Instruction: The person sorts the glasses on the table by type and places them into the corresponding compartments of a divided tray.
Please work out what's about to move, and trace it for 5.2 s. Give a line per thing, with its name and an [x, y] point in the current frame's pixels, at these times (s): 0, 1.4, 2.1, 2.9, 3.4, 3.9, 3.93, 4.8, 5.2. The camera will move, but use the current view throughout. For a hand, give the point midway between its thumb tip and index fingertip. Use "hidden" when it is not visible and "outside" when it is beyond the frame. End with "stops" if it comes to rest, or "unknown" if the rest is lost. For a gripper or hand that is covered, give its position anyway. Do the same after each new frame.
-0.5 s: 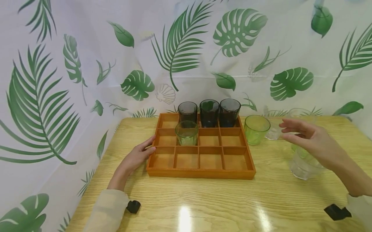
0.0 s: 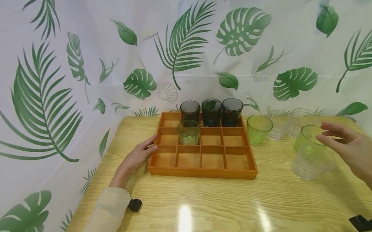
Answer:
green glass tumbler: [310, 140] [310, 140] [312, 138] [314, 126] [297, 124] [280, 123] [278, 123] [249, 125] [234, 125]
right hand: [313, 128] [311, 131] [312, 128] [314, 117] [296, 114] [280, 112] [278, 112] [247, 113] [235, 114]

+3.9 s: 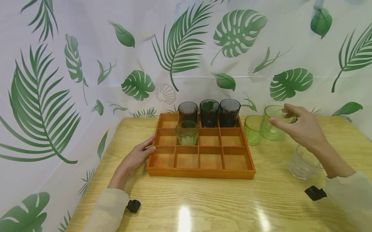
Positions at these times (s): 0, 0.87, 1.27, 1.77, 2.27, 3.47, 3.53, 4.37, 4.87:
green glass tumbler: [274, 122] [246, 125] [231, 125] [218, 126] [210, 127] [209, 133] stops
right hand: [275, 112] [245, 114] [233, 114] [220, 116] [214, 118] [220, 123] [223, 122] [256, 125] [265, 127]

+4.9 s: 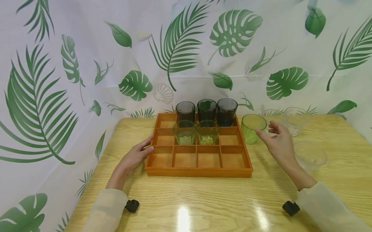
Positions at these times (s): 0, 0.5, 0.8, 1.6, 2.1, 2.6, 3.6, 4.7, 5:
green glass tumbler: [253, 129] [253, 128] [252, 128] [252, 128] [256, 130] [262, 131] [246, 126] [231, 129] [231, 131]
right hand: [262, 125] [256, 126] [253, 126] [256, 123] [258, 123] [263, 126] [249, 119] [235, 122] [236, 126]

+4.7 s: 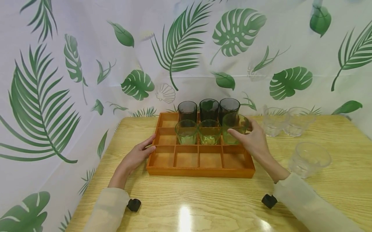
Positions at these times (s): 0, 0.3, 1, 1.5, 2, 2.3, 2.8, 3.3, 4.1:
right hand: [237, 123] [239, 126] [250, 127] [276, 123] [306, 125] [314, 133] [313, 143] [307, 148] [305, 146]

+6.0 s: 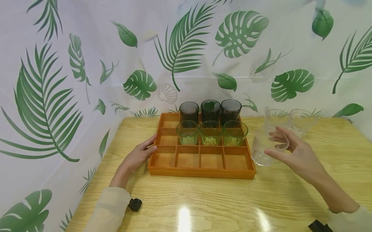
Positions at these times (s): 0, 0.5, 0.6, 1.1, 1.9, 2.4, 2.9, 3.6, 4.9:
clear glass tumbler: [268, 148] [250, 147] [246, 147] [226, 148] [198, 146] [188, 146] [187, 151] [187, 154] [187, 155]
right hand: [269, 136] [252, 136] [248, 136] [230, 137] [202, 136] [193, 138] [193, 143] [198, 144] [287, 128]

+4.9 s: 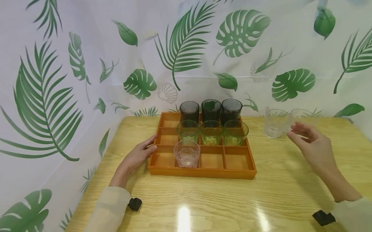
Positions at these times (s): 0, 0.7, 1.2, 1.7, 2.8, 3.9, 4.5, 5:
clear glass tumbler: [301, 121] [301, 121] [301, 121] [299, 123] [309, 128] [318, 142] [305, 146] [287, 147]
right hand: [287, 128] [326, 129] [315, 125] [303, 119] [306, 121] [317, 135] [303, 137] [285, 139]

